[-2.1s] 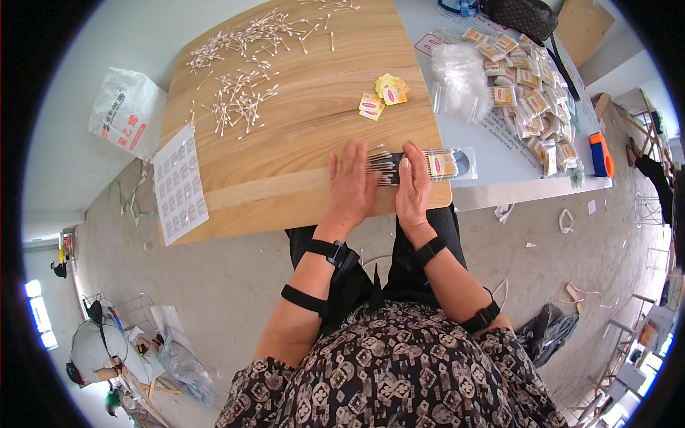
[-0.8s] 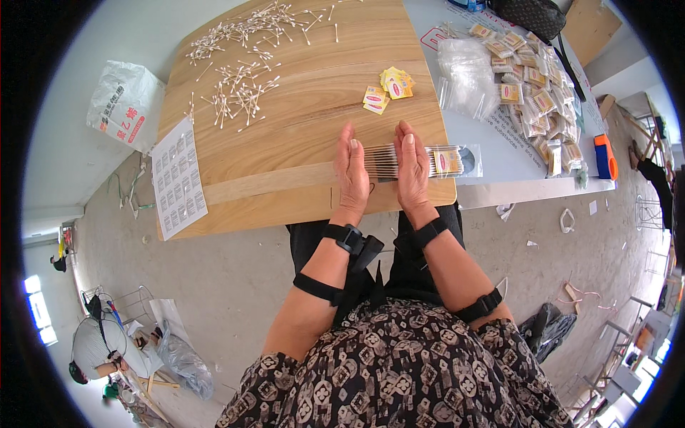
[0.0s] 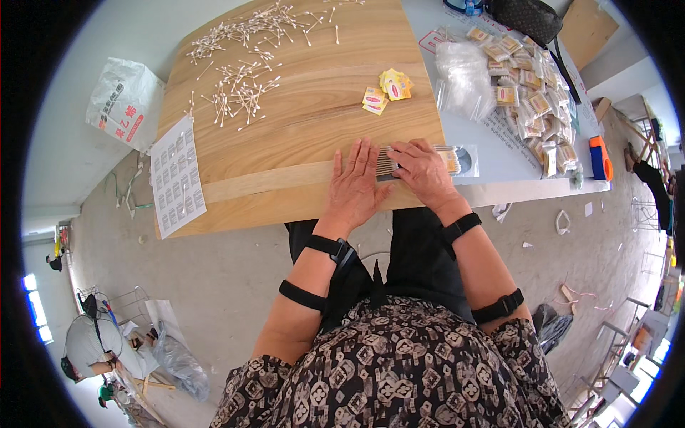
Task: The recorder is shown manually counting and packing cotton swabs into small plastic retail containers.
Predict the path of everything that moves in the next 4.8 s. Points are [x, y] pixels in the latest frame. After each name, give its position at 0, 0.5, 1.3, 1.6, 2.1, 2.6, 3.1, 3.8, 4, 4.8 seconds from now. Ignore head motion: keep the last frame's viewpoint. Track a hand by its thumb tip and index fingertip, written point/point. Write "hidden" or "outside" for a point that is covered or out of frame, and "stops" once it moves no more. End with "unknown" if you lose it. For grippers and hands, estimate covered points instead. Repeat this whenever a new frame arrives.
bunch of cotton swabs: [383, 162] [383, 163] [380, 162] [405, 165] [410, 163] [414, 166] [433, 165] hidden hidden hidden
bunch of cotton swabs: hidden hidden hidden hidden hidden hidden hidden [270, 94] [293, 114] [295, 124]
left hand: [389, 185]/[374, 146] [390, 182]/[373, 145] [387, 187]/[371, 147] [410, 189]/[397, 150] [409, 158]/[387, 129] [413, 146]/[399, 127] [400, 140]/[386, 125] [290, 115]/[274, 97] [315, 146]/[300, 120] [306, 145]/[289, 117]
right hand: [397, 173]/[391, 154] [390, 183]/[387, 148] [436, 175]/[453, 138] [428, 180]/[443, 143] [471, 148]/[470, 143] [454, 143]/[443, 147] [473, 151]/[468, 151] [343, 177]/[344, 174] [350, 149]/[348, 132] [352, 138]/[355, 134]

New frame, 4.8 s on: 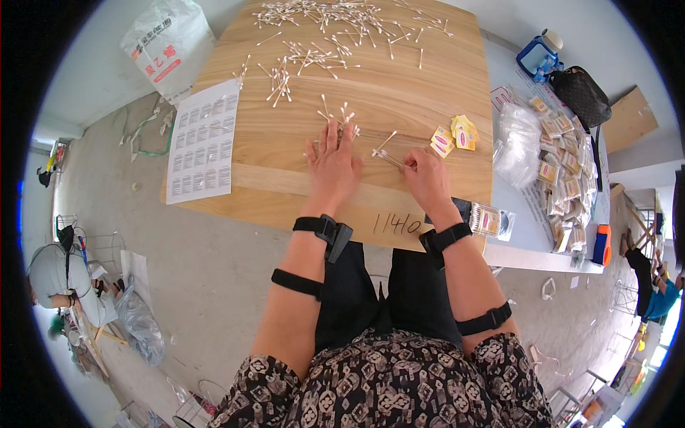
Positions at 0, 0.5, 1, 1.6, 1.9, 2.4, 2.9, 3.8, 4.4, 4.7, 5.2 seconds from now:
bunch of cotton swabs: [353, 133] [346, 137] [345, 138] [352, 154] [361, 162] [368, 181] [370, 186] [369, 181] [370, 182] [376, 188] [396, 195]
left hand: [357, 158]/[350, 124] [373, 187]/[376, 180] [325, 160]/[328, 145] [325, 165]/[325, 161] [334, 169]/[332, 165] [350, 146]/[351, 143] [337, 156]/[338, 149] [348, 145]/[337, 138] [347, 155]/[348, 150] [361, 178]/[361, 167] [403, 209]/[387, 165]
right hand: [405, 167]/[408, 164] [387, 202]/[391, 195] [368, 157]/[378, 154] [385, 159]/[386, 156] [387, 169]/[390, 164] [384, 179]/[388, 173] [382, 167]/[382, 158] [378, 164]/[379, 158] [376, 165]/[379, 152] [383, 174]/[385, 166] [424, 196]/[421, 190]

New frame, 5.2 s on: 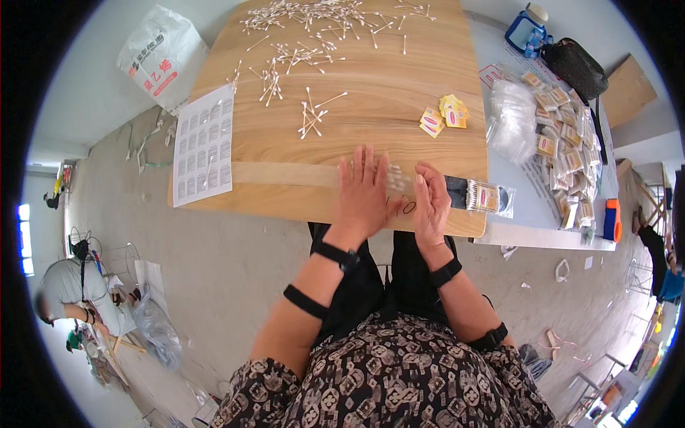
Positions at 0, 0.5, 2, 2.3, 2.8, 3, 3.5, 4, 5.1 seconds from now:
bunch of cotton swabs: [391, 179] [387, 182] [427, 187] [429, 180] [430, 184] [431, 184] [436, 184] [460, 188] [466, 195]
left hand: [399, 193]/[380, 151] [358, 159]/[348, 141] [418, 170]/[410, 145] [435, 193]/[423, 155] unknown
right hand: [417, 177]/[415, 172] [425, 171]/[420, 156] [463, 167]/[452, 155] [449, 187]/[455, 164] [443, 203]/[445, 179] [435, 215]/[444, 180] [458, 211]/[480, 177] unknown

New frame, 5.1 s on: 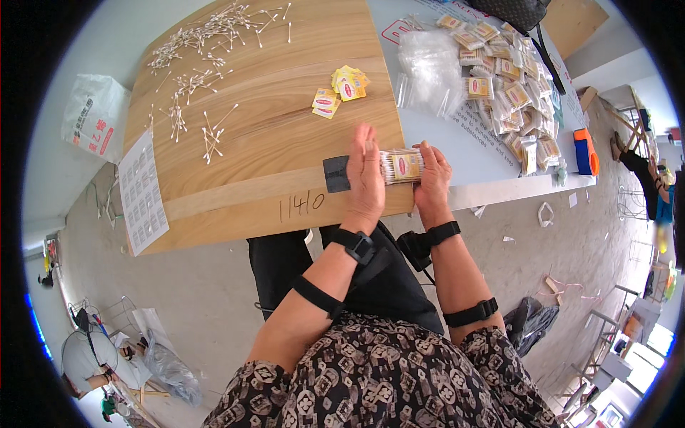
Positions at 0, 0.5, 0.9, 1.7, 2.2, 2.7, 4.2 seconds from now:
bunch of cotton swabs: [395, 167] [410, 163] hidden hidden hidden hidden hidden
bunch of cotton swabs: [213, 136] [213, 136] [223, 130] [270, 162] [276, 168] [282, 165] [282, 177]
left hand: [370, 142]/[365, 121] [338, 136]/[316, 114] [238, 149]/[213, 138] [281, 185]/[257, 156] [263, 175]/[256, 150] [278, 171]/[275, 138] [196, 133]/[191, 136]
right hand: [424, 142]/[416, 146] [450, 145]/[448, 144] [364, 164]/[363, 151] [287, 160]/[287, 149] [295, 164]/[293, 155] [295, 163]/[293, 151] [297, 173]/[302, 163]

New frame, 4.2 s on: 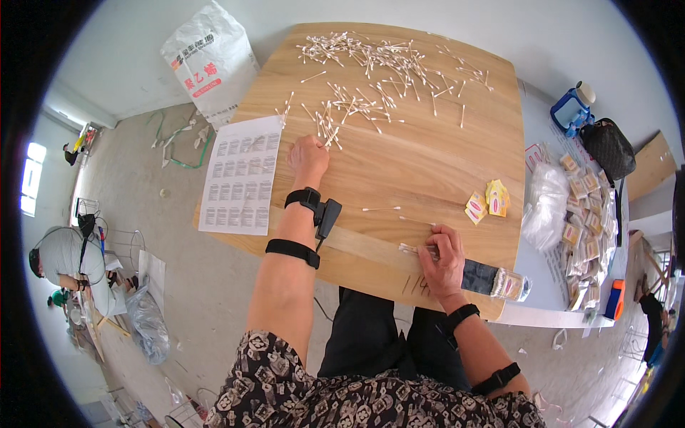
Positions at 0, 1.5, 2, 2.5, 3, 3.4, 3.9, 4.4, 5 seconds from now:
bunch of cotton swabs: [415, 250] [414, 250] [415, 248] [417, 250] [430, 245] [435, 244] [432, 255] [445, 258] [437, 261]
left hand: [326, 150]/[319, 149] [321, 137]/[316, 139] [320, 135]/[311, 135] [333, 160]/[330, 163] [414, 227]/[414, 221] [431, 242]/[425, 202] [400, 221]/[389, 197] [435, 244]/[438, 222] [406, 226]/[405, 206]
right hand: [424, 250]/[432, 245] [422, 250]/[430, 244] [421, 250]/[430, 244] [422, 250]/[431, 245] [441, 236]/[446, 232] [461, 241]/[457, 241] [461, 233]/[460, 218] [475, 226]/[462, 212] [468, 241]/[459, 223]

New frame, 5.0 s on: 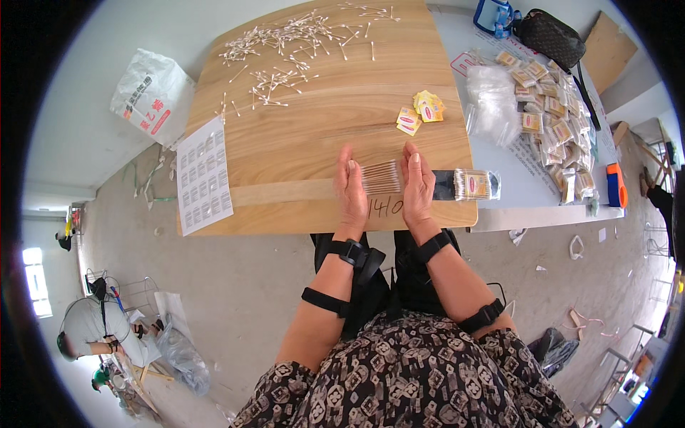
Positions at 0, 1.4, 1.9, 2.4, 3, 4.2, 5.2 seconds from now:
bunch of cotton swabs: [382, 178] [391, 177] [387, 183] [397, 183] [397, 186] [443, 183] [465, 184]
left hand: [349, 160]/[347, 145] [396, 181]/[374, 146] [365, 168]/[354, 148] [405, 199]/[386, 162] unknown
right hand: [414, 154]/[405, 143] [421, 150]/[409, 143] [422, 156]/[411, 146] [413, 188]/[411, 160] [415, 195]/[405, 173] [462, 198]/[479, 168] [484, 168]/[473, 169]

